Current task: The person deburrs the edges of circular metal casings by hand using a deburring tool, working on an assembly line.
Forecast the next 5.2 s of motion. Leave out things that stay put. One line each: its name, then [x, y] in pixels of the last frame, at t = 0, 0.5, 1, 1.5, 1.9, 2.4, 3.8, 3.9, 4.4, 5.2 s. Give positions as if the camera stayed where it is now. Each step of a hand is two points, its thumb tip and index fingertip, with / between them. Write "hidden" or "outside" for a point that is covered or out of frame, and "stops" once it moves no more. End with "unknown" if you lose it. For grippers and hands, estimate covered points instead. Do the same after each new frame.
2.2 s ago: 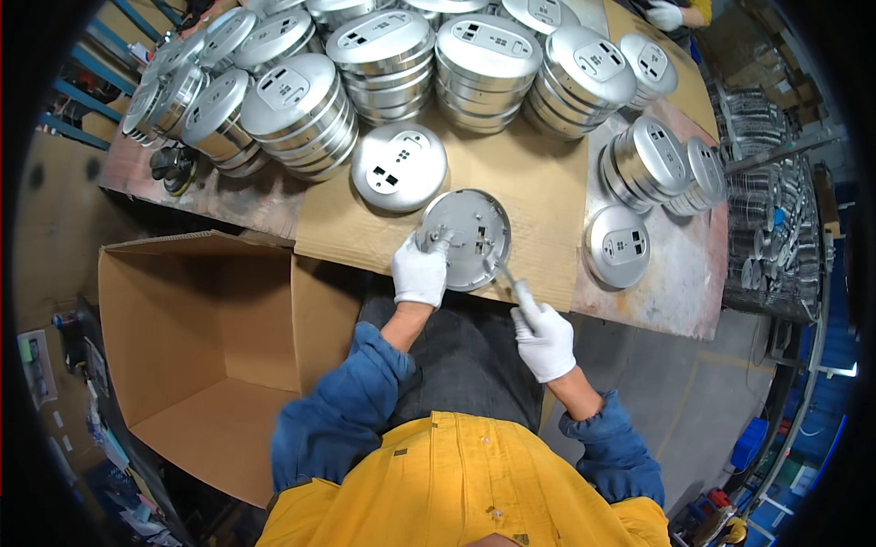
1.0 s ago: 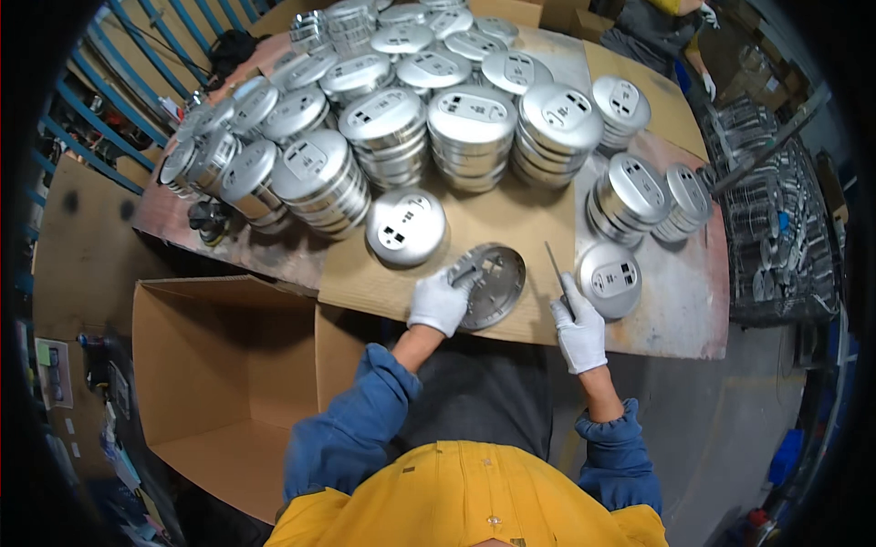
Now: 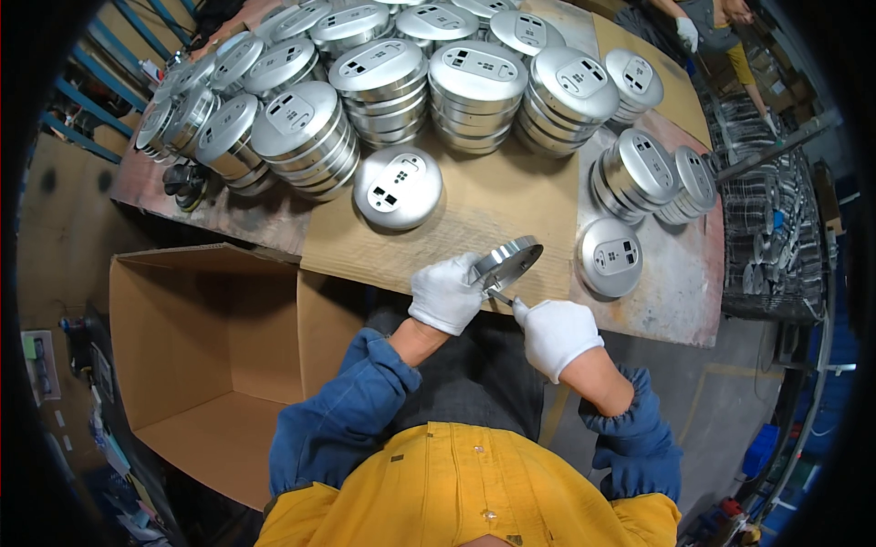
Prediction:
round silver metal casing: [504, 264] [495, 263] [474, 246] [488, 246] [472, 242] [492, 252] [465, 249] [467, 248] [486, 262] [484, 256]
slim metal deburring tool: [513, 304] [510, 310] [514, 298] [514, 286] [509, 294] [516, 296] [501, 300] [532, 300] [546, 232] [507, 297]
left hand: [484, 272]/[478, 260] [481, 260]/[469, 258] [465, 239]/[455, 232] [474, 242]/[462, 234] [458, 232]/[450, 230] [481, 247]/[467, 243] [454, 241]/[444, 238] [448, 239]/[442, 237] [465, 240]/[460, 239] [464, 258]/[456, 249]
right hand: [532, 323]/[524, 306] [531, 342]/[519, 310] [535, 331]/[520, 295] [539, 310]/[522, 287] [527, 326]/[515, 294] [541, 314]/[527, 299] [518, 336]/[509, 301] [519, 318]/[531, 282] [526, 257]/[541, 225] [527, 317]/[517, 300]

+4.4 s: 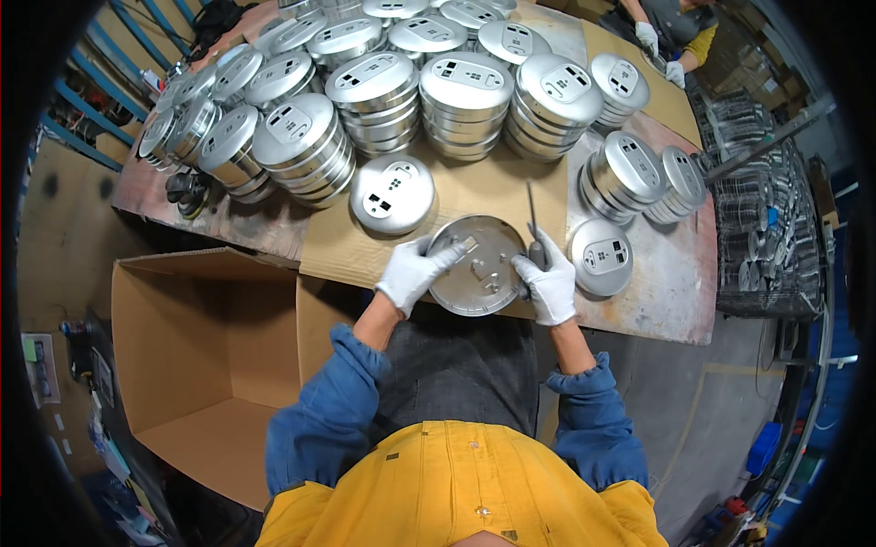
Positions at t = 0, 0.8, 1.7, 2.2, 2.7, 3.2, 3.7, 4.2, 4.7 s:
round silver metal casing: [478, 265] [475, 260] [462, 254] [478, 261] [482, 261] [466, 255] [472, 258] [481, 271] [434, 207]
slim metal deburring tool: [535, 235] [498, 298] [495, 305] [501, 301] [492, 294] [494, 312] [545, 279] [554, 273] [569, 289]
left hand: [457, 244]/[452, 244] [456, 261]/[449, 253] [449, 250]/[441, 247] [462, 265]/[450, 257] [468, 268]/[454, 262] [447, 251]/[439, 250] [434, 248]/[448, 255] [449, 283]/[456, 269] [407, 226]/[416, 201]
right hand: [516, 259]/[531, 228] [518, 317]/[508, 301] [510, 336]/[499, 306] [528, 322]/[508, 301] [516, 313]/[515, 308] [511, 345]/[495, 313] [527, 295]/[540, 276] [539, 289]/[552, 268] [552, 300]/[564, 280]

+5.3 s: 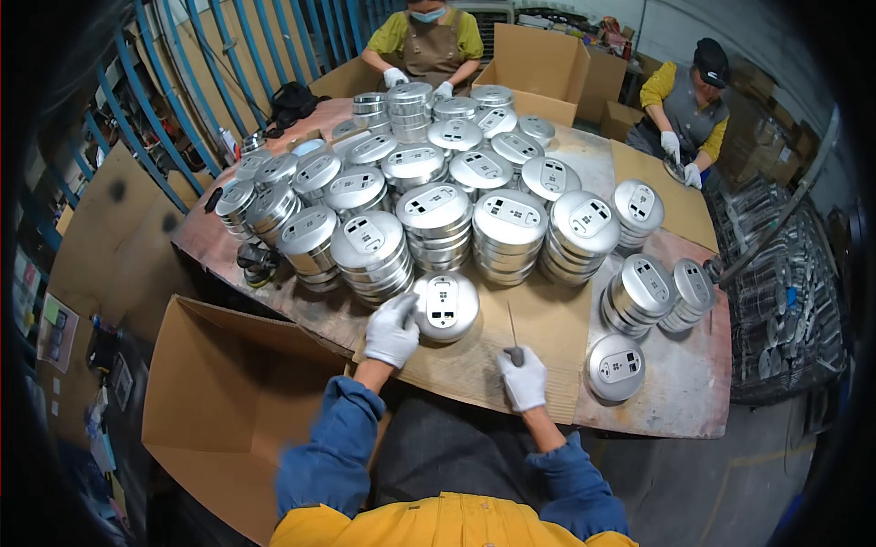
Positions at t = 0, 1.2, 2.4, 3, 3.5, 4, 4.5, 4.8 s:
round silver metal casing: [616, 366] [610, 363] [496, 354] [501, 361] [495, 365] stops
slim metal deburring tool: [516, 346] [634, 376] [560, 407] [530, 408] [521, 405] [515, 399] [521, 399] [518, 407]
left hand: [416, 317]/[414, 296] [591, 356]/[576, 343] [482, 350]/[475, 346] [486, 365]/[478, 357] [483, 370]/[475, 364] [486, 383]/[475, 373] stops
right hand: [500, 355]/[509, 350] [620, 377]/[626, 382] [556, 427]/[564, 404] [533, 421]/[539, 411] [524, 415]/[530, 410] [526, 411]/[529, 409] [530, 409]/[532, 411] [532, 424]/[528, 403]

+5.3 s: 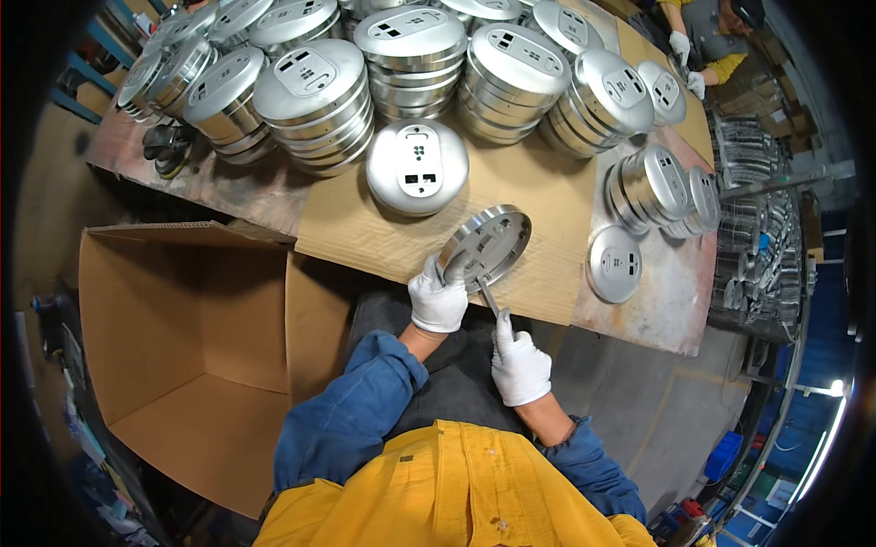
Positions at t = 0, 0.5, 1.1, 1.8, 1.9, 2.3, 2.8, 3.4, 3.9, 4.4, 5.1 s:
round silver metal casing: [485, 249] [486, 254] [476, 245] [475, 244] [470, 244] [465, 244] [483, 248] [500, 255] [486, 249] [501, 252] [483, 236]
slim metal deburring tool: [497, 313] [509, 307] [501, 308] [498, 307] [497, 307] [495, 308] [526, 305] [515, 290] [507, 306] [553, 270] [552, 280]
left hand: [463, 256]/[452, 252] [463, 265]/[470, 248] [458, 251]/[442, 247] [458, 250]/[444, 241] [461, 247]/[447, 235] [457, 232]/[438, 227] [471, 243]/[456, 233] [491, 257]/[468, 253] [472, 244]/[460, 235] [484, 251]/[475, 240] [475, 231]/[457, 226]
right hand: [498, 344]/[502, 309] [517, 328]/[515, 304] [505, 334]/[508, 306] [513, 345]/[507, 305] [513, 344]/[505, 304] [509, 344]/[499, 306] [539, 326]/[531, 303] [538, 311]/[535, 308] [527, 341]/[513, 306] [526, 283]/[552, 259] [551, 308]/[557, 276]

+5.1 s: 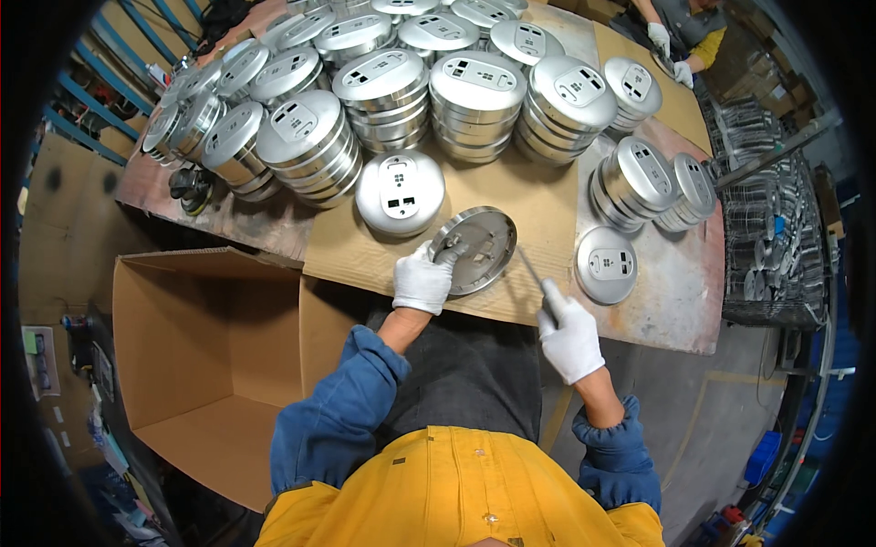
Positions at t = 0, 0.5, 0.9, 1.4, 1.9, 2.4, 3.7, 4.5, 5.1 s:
round silver metal casing: [472, 250] [489, 258] [490, 261] [484, 258] [480, 255] [495, 261] [487, 261] [479, 257] [491, 259]
slim metal deburring tool: [541, 286] [509, 301] [506, 296] [505, 305] [520, 298] [510, 298] stops
left hand: [462, 245]/[449, 243] [473, 264]/[459, 255] [478, 266]/[463, 259] [469, 260]/[458, 255] [462, 256]/[450, 253] [476, 275]/[469, 263] [471, 265]/[460, 257] [466, 258]/[454, 251] [474, 265]/[461, 256]
right hand: [542, 313]/[545, 282] [523, 319]/[521, 307] [523, 311]/[522, 307] [521, 338]/[512, 304] [523, 324]/[518, 297] stops

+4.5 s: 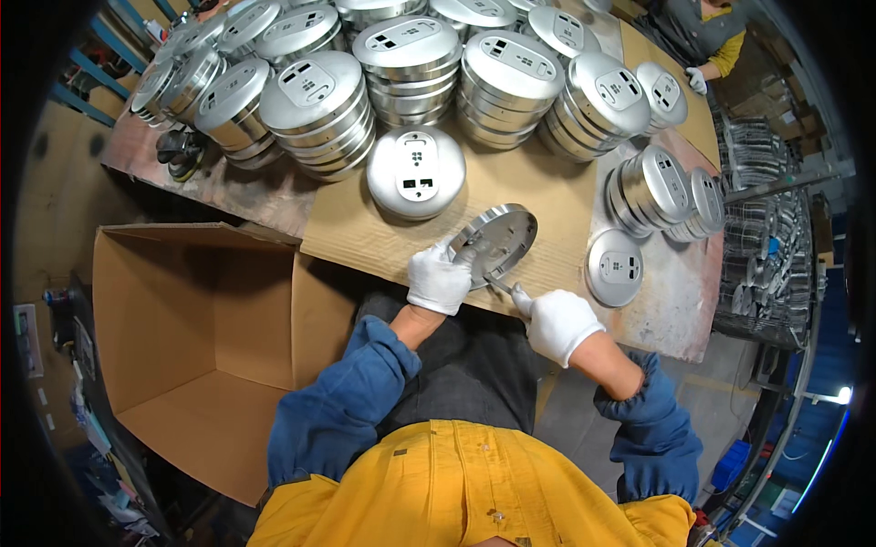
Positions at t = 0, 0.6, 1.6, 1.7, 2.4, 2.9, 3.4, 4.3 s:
round silver metal casing: [491, 246] [506, 251] [490, 241] [483, 238] [499, 252] [503, 252] [512, 256] [496, 250]
slim metal deburring tool: [513, 293] [519, 295] [505, 295] [503, 299] [578, 243] [529, 305] [522, 298] [533, 299]
left hand: [479, 246]/[466, 237] [488, 256]/[475, 244] [478, 237]/[461, 231] [473, 232]/[456, 228] [486, 243]/[475, 231] [493, 244]/[476, 237] [503, 252]/[484, 249] [489, 241]/[474, 238]
right hand: [534, 322]/[522, 301] [534, 316]/[525, 295] [515, 325]/[507, 292] [513, 319]/[513, 286] [554, 262]/[571, 233] [543, 327]/[538, 306] [537, 315]/[532, 306] [541, 330]/[535, 302]

